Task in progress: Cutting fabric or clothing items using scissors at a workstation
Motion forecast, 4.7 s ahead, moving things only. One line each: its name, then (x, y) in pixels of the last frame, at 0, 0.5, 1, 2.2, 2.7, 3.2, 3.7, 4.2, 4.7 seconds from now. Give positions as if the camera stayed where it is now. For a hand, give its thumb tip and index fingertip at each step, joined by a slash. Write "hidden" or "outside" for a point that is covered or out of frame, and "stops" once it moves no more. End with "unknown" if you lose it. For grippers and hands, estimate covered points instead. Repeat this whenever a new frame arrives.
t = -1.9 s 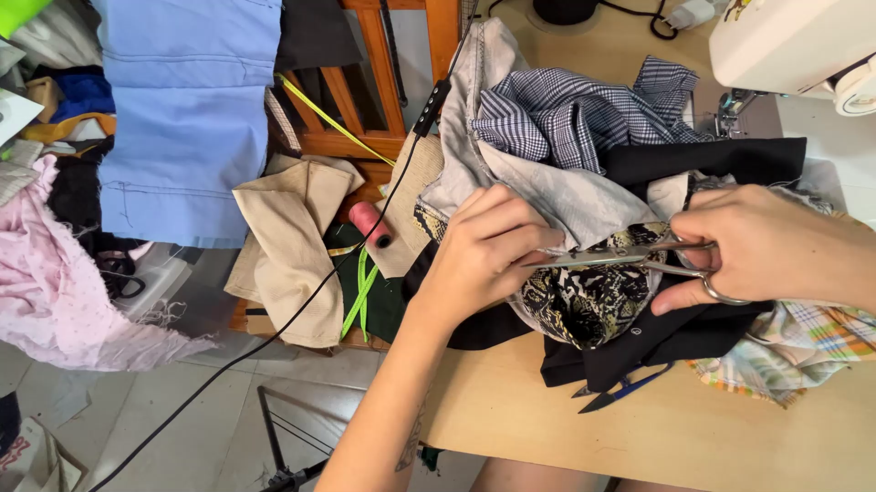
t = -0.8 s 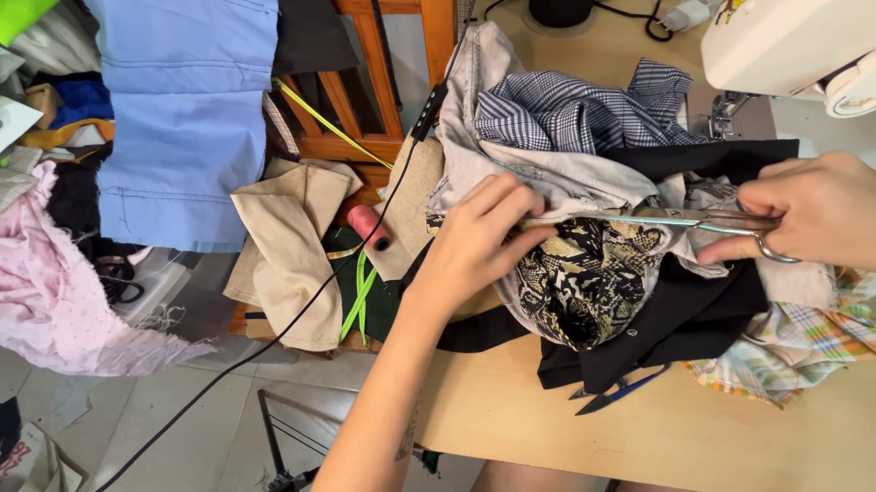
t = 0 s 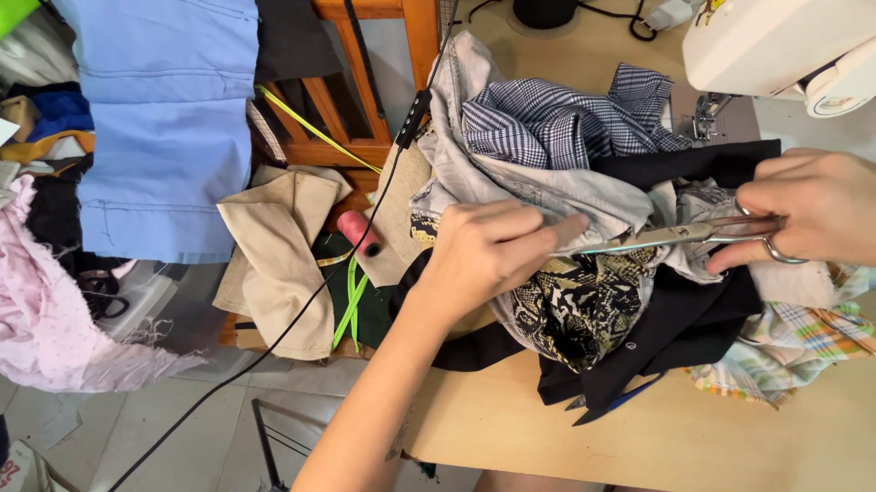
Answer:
large silver scissors: (695, 232) (679, 242) (659, 256) (661, 261) (646, 260) (649, 262) (695, 236) (705, 230) (714, 221)
left hand: (572, 227)/(573, 225) (561, 232)/(567, 235) (540, 226)/(572, 230) (546, 235)/(564, 230) (534, 238)/(574, 225) (533, 240)/(539, 234) (508, 240)/(481, 211) (525, 229)/(494, 216) (559, 214)/(542, 224)
right hand: (713, 272)/(785, 216) (697, 284)/(761, 227) (685, 301)/(734, 249) (683, 300)/(744, 258) (664, 314)/(723, 263) (669, 304)/(738, 257) (695, 280)/(770, 240) (709, 274)/(792, 233) (723, 261)/(810, 218)

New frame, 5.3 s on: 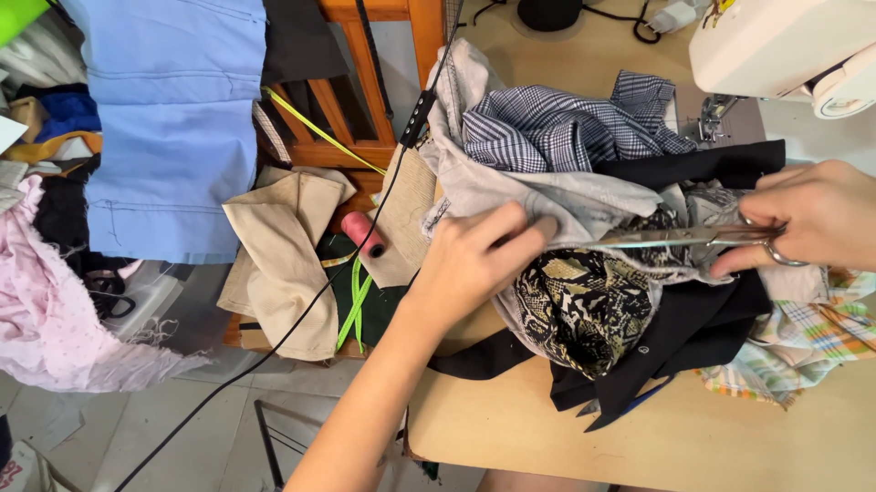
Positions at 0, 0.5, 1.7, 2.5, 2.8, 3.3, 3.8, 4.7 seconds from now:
large silver scissors: (698, 236) (670, 258) (663, 266) (658, 266) (655, 269) (668, 258) (676, 260) (655, 263)
left hand: (535, 222)/(545, 224) (538, 229)/(561, 222) (544, 231)/(557, 229) (541, 229)/(546, 238) (538, 235)/(546, 238) (518, 245)/(514, 234) (544, 239)/(542, 237) (552, 246)/(563, 235)
right hand: (715, 273)/(790, 222) (691, 311)/(744, 256) (682, 314)/(742, 265) (678, 315)/(744, 262) (673, 317)/(743, 256) (684, 297)/(758, 253) (692, 306)/(759, 250) (675, 304)/(749, 255)

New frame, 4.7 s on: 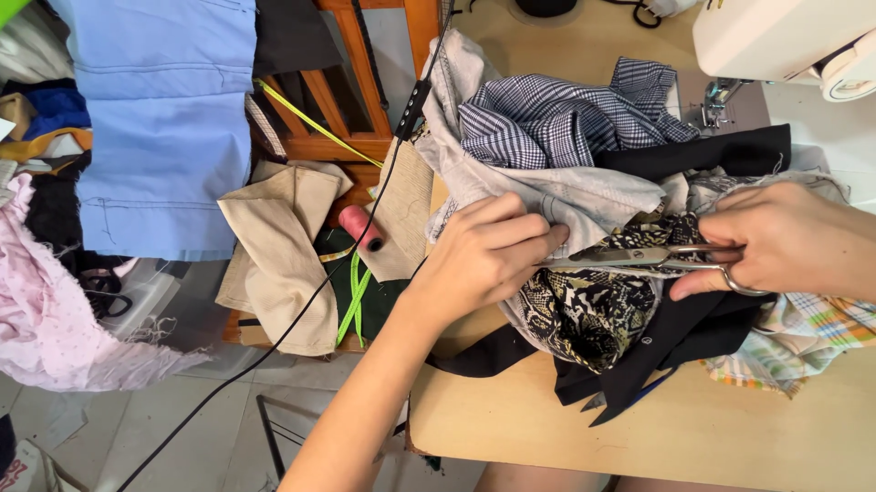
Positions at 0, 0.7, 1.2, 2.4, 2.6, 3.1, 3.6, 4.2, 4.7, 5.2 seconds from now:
large silver scissors: (657, 256) (641, 256) (659, 255) (685, 228) (684, 233) (674, 249) (659, 252) (683, 221) (715, 177) (759, 134)
gray garment with snakeskin print: (569, 241) (570, 241) (569, 239) (568, 239) (567, 240) (572, 243) (569, 242) (569, 238) (575, 216) (610, 184)
left hand: (553, 240)/(564, 230) (559, 234)/(561, 229) (495, 242)/(489, 249) (541, 213)/(566, 201) (540, 220)/(561, 207) (557, 223)/(546, 237) (570, 234)/(562, 226) (528, 260)/(489, 236) (502, 208)/(471, 207) (503, 104)/(516, 93)
right hand: (678, 297)/(753, 246) (663, 300)/(737, 255) (675, 292)/(750, 249) (698, 260)/(782, 215) (700, 265)/(781, 218) (685, 293)/(772, 242) (683, 294)/(770, 240) (693, 258)/(784, 223) (700, 224)/(790, 226) (727, 183)/(783, 228)

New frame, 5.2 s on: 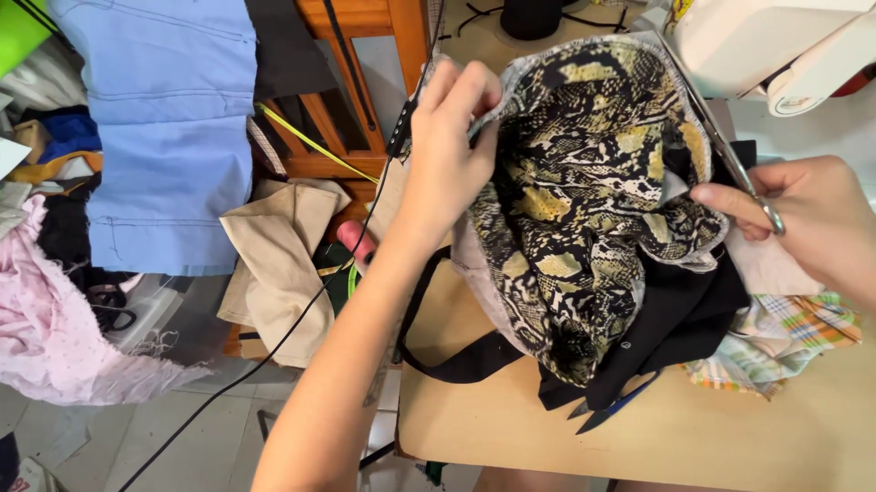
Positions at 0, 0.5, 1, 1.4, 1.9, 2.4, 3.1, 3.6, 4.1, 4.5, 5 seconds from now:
large silver scissors: (723, 145) (726, 154) (692, 246) (693, 251) (706, 255) (694, 263) (656, 266) (664, 262) (657, 265) stops
gray garment with snakeskin print: (583, 194) (574, 188) (559, 207) (541, 216) (540, 218) (539, 217) (526, 219) stops
left hand: (479, 123)/(488, 113) (401, 197)/(428, 157) (410, 124)/(467, 78) (553, 231)/(552, 207) (549, 218)/(547, 231) (544, 226)/(547, 230) (534, 244)/(539, 245) (537, 250)/(545, 242) (549, 248)/(552, 244) (564, 248)/(560, 241) (520, 241)/(517, 238)
right hand: (696, 192)/(750, 233) (699, 206)/(774, 251) (700, 288)/(797, 290) (709, 297)/(805, 277) (714, 290)/(812, 254) (707, 310)/(789, 271) (679, 311)/(739, 261) (682, 294)/(763, 253) (679, 305)/(757, 258) (670, 307)/(746, 255) (673, 296)/(751, 257)

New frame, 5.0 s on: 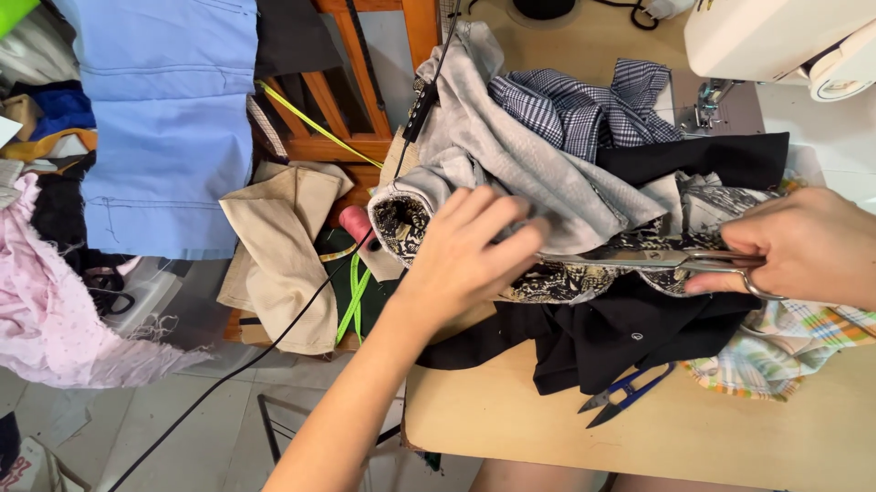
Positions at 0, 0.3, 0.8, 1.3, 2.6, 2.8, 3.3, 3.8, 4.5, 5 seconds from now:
large silver scissors: (671, 260) (674, 253) (648, 251) (642, 240) (654, 219) (664, 227) (671, 220) (665, 228) (647, 238) (632, 243)
left hand: (539, 231)/(536, 228) (521, 233)/(529, 234) (534, 245)/(543, 238) (548, 221)/(545, 224) (517, 227)/(501, 210) (502, 221)/(513, 236) (542, 242)/(520, 232) (528, 240)/(526, 239) (537, 237)/(527, 234) (538, 242)/(530, 237)
right hand: (691, 290)/(776, 252) (691, 280)/(777, 245) (667, 285)/(750, 239) (668, 274)/(748, 239) (679, 229)/(749, 209) (704, 233)/(750, 216) (706, 222)/(757, 204) (694, 234)/(751, 208) (679, 270)/(746, 217) (658, 287)/(718, 236)

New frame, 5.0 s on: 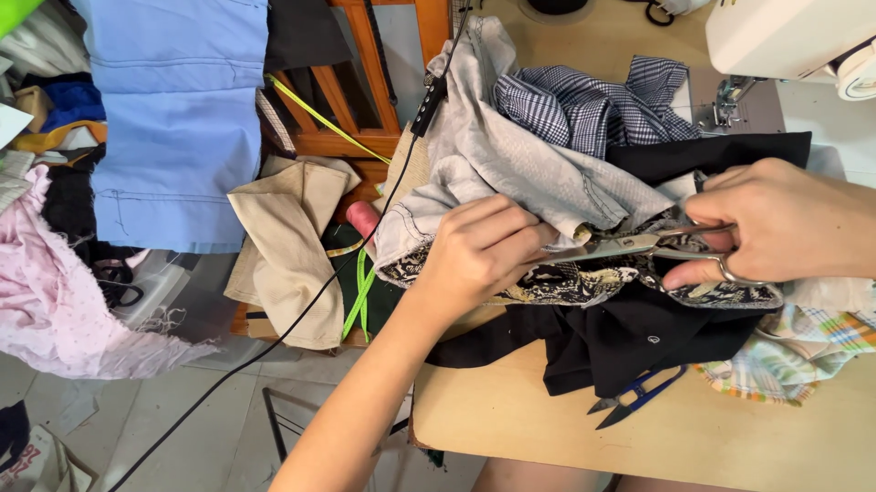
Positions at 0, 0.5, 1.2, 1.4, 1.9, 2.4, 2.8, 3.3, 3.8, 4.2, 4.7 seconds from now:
large silver scissors: (646, 243) (653, 248) (643, 251) (644, 249) (637, 247) (636, 242) (637, 245) (684, 240) (629, 238) (634, 232) (649, 190)
left hand: (554, 241)/(545, 236) (560, 232)/(553, 241) (564, 232)/(550, 243) (567, 234)/(552, 244) (571, 217)/(561, 257) (575, 210)/(560, 235) (527, 246)/(504, 233) (504, 231)/(514, 224) (597, 218)/(606, 211) (557, 239)/(596, 227) (530, 222)/(583, 205)
right hand: (672, 289)/(735, 237) (679, 290)/(755, 233) (672, 299)/(743, 242) (670, 292)/(753, 240) (656, 298)/(739, 252) (658, 279)/(743, 239) (659, 279)/(744, 241) (702, 284)/(783, 241) (693, 261)/(741, 259) (690, 244)/(728, 249) (646, 227)/(689, 244)

